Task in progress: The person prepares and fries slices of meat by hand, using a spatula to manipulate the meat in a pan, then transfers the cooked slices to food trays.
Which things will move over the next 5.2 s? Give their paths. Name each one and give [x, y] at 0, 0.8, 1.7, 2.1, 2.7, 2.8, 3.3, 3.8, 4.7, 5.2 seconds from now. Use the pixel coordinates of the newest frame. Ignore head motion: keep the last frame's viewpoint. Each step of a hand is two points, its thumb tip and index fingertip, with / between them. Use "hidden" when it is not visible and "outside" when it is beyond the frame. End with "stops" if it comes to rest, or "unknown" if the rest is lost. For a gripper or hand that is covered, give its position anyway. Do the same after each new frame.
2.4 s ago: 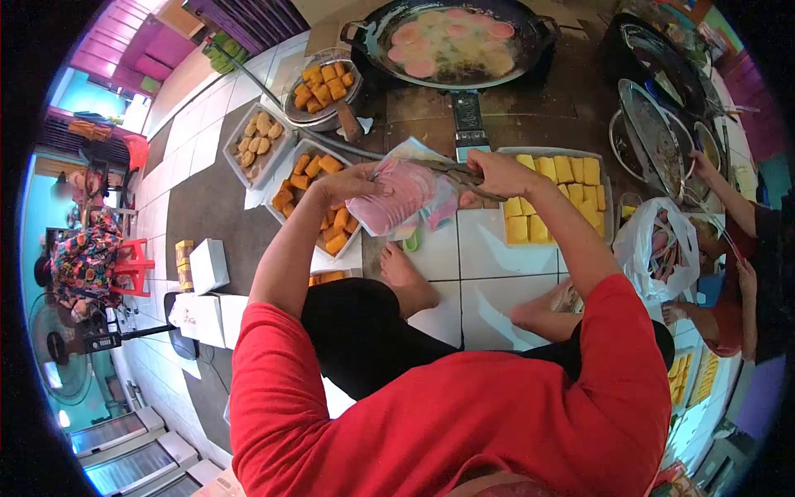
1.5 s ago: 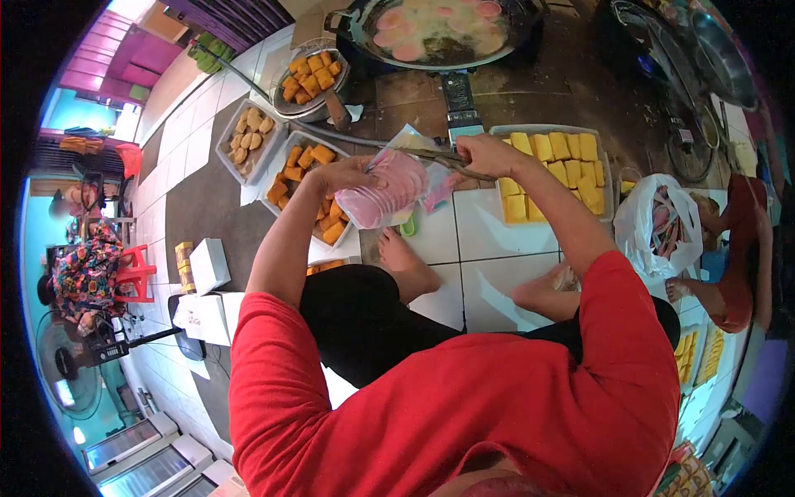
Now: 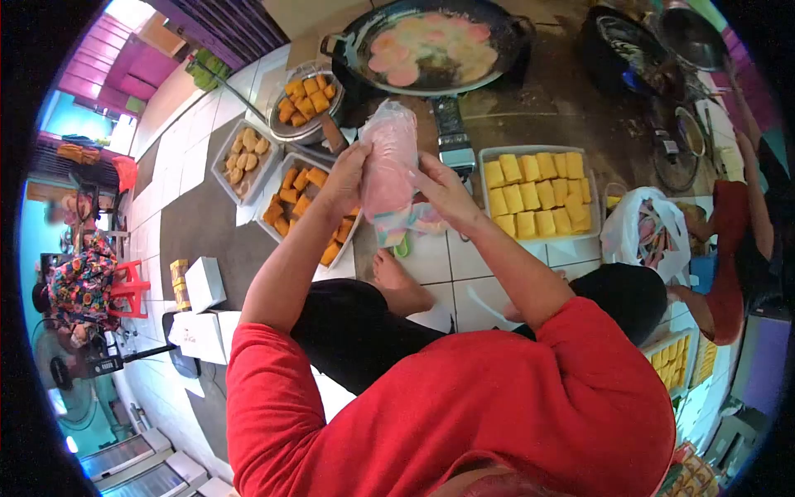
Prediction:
stack of pink meat slices: [389, 171] [466, 206] [531, 201] [599, 215] [626, 216] [627, 217] [690, 223] [663, 202] [375, 160] [361, 152]
clear plastic meat wrapper: [389, 162] [463, 200] [531, 195] [600, 198] [626, 207] [627, 208] [615, 201] hidden hidden hidden
left hand: [371, 139]/[383, 140] [442, 180]/[452, 173] [509, 177]/[516, 186] [612, 183]/[609, 188] [635, 181]/[631, 179] [640, 182]/[635, 178] [611, 184]/[612, 179] [664, 190]/[669, 189] [328, 149]/[368, 126] [324, 140]/[359, 131]
right hand: [415, 168]/[407, 159] [485, 231]/[488, 199] [562, 179]/[535, 172] [609, 196]/[589, 178] [638, 208]/[623, 178] [638, 206]/[623, 178] [709, 242]/[699, 228] [695, 207]/[685, 194] [416, 180]/[407, 146] [398, 170]/[395, 157]

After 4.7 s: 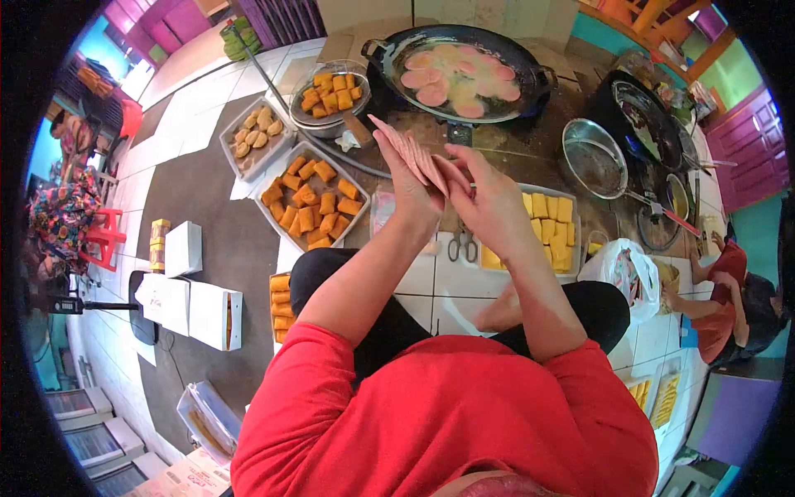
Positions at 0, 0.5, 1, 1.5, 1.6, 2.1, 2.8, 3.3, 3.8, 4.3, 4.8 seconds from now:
stack of pink meat slices: [416, 158] [400, 149] [385, 153] [372, 132] [374, 139] [377, 140] [391, 123] [386, 126] [389, 133] [393, 127] [391, 133]
left hand: [374, 137]/[408, 129] [367, 129]/[396, 132] [355, 136]/[388, 136] [341, 123]/[375, 123] [339, 124]/[374, 119] [358, 125]/[386, 121] [365, 111]/[389, 110] [360, 117]/[395, 116] [358, 111]/[384, 118] [383, 102]/[403, 117] [390, 110]/[391, 124]
right hand: [455, 181]/[454, 151] [436, 170]/[434, 159] [467, 97]/[470, 93] [408, 137]/[397, 123] [418, 129]/[406, 113] [429, 120]/[429, 117] [454, 110]/[449, 97] [416, 152]/[410, 135] [469, 97]/[467, 92] [408, 140]/[400, 116] [406, 140]/[404, 109]

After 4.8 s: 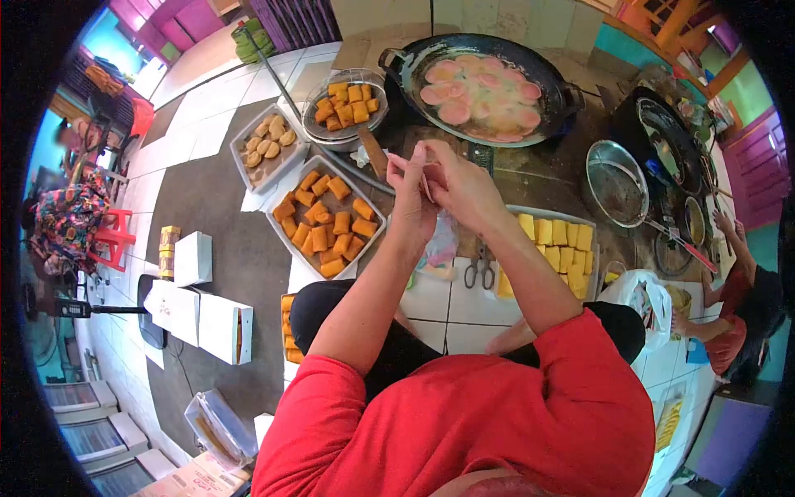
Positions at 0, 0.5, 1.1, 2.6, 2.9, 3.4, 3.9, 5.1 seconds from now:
stack of pink meat slices: [414, 174] [429, 190] [456, 190] [439, 164] [436, 166] [434, 173] [435, 185] [431, 200]
left hand: [412, 148]/[413, 160] [396, 158]/[439, 172] [422, 155]/[467, 169] [428, 177]/[417, 139] [429, 178]/[414, 139] [413, 168]/[424, 156] [422, 170]/[432, 193] [410, 165]/[425, 168]
right hand: [430, 184]/[429, 147] [439, 201]/[436, 172] [455, 185]/[464, 158] [447, 186]/[447, 166] [443, 184]/[443, 166] [443, 185]/[441, 166] [442, 190]/[452, 171] [458, 151]/[464, 143]

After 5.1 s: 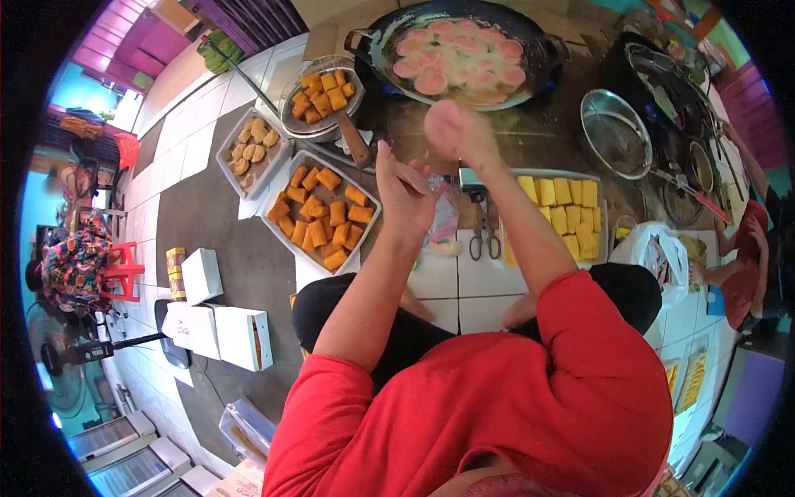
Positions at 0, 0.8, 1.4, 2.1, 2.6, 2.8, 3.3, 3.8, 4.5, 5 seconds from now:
stack of pink meat slices: [412, 180] [396, 156] [387, 167] [405, 187] [424, 168] hidden hidden hidden hidden hidden
left hand: [382, 149]/[402, 147] [350, 143]/[374, 124] [349, 155]/[382, 150] [372, 160]/[412, 145] [380, 151]/[409, 155] [411, 144]/[421, 143] [465, 156]/[478, 169] [509, 215]/[527, 181] [491, 247]/[484, 201] [469, 236]/[470, 246]
right hand: [434, 123]/[441, 113] [413, 164]/[403, 144] [398, 175]/[391, 157] [413, 175]/[421, 154] [443, 159]/[437, 148] [495, 94]/[489, 87] [484, 143]/[486, 143] [629, 160]/[632, 159] [681, 229]/[689, 226] [730, 184]/[734, 186]

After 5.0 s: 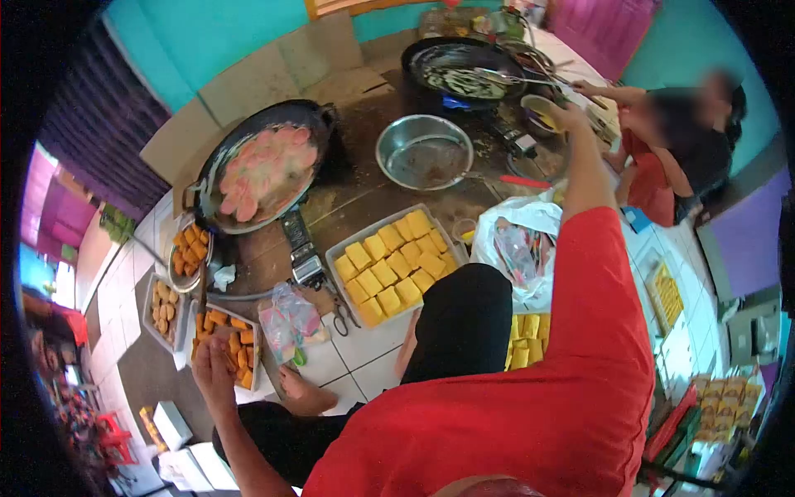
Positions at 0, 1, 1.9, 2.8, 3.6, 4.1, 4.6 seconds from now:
wire skimmer with wooden handle: [190, 251] [190, 251] [179, 280] [188, 312] [256, 146] [258, 114] [272, 108]
batch of golden fried rolls: [190, 250] [190, 250] [157, 308] [154, 391] hidden hidden hidden
single golden fried roll: hidden hidden hidden hidden [202, 304] [202, 304] [201, 322]
left hand: [216, 341]/[227, 346] [251, 361]/[234, 337] [211, 381]/[198, 368] [231, 383]/[218, 368] [239, 371]/[235, 355] [175, 330]/[169, 321] [216, 293]/[214, 285]
right hand: [546, 109]/[558, 105] [224, 292]/[232, 296] [230, 339]/[232, 332] [275, 344]/[263, 328] [316, 240]/[309, 209] [312, 245]/[320, 216] [315, 209]/[311, 183]

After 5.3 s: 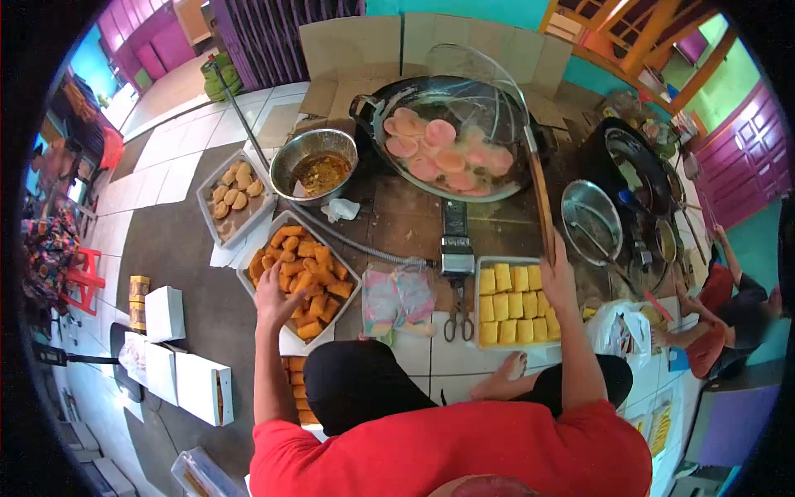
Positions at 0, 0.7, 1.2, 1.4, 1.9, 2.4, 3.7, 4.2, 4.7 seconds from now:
wire skimmer with wooden handle: [478, 97] [487, 147] [455, 158] [461, 167] [463, 181] [526, 112] [438, 142] [443, 139] [461, 134]
left hand: [302, 290]/[279, 260] [349, 369]/[347, 339] [333, 366]/[336, 333] [330, 366]/[334, 335] [331, 360]/[342, 344] [365, 316]/[373, 300] [345, 326]/[354, 311] [341, 329]/[348, 315] [356, 320]/[362, 303]
right hand: [545, 256]/[558, 226] [502, 267]/[509, 244] [513, 312]/[527, 281] [523, 326]/[539, 294] [523, 327]/[536, 295] [542, 237]/[559, 216] [521, 318]/[534, 284] [499, 284]/[513, 256] [502, 274]/[517, 247]

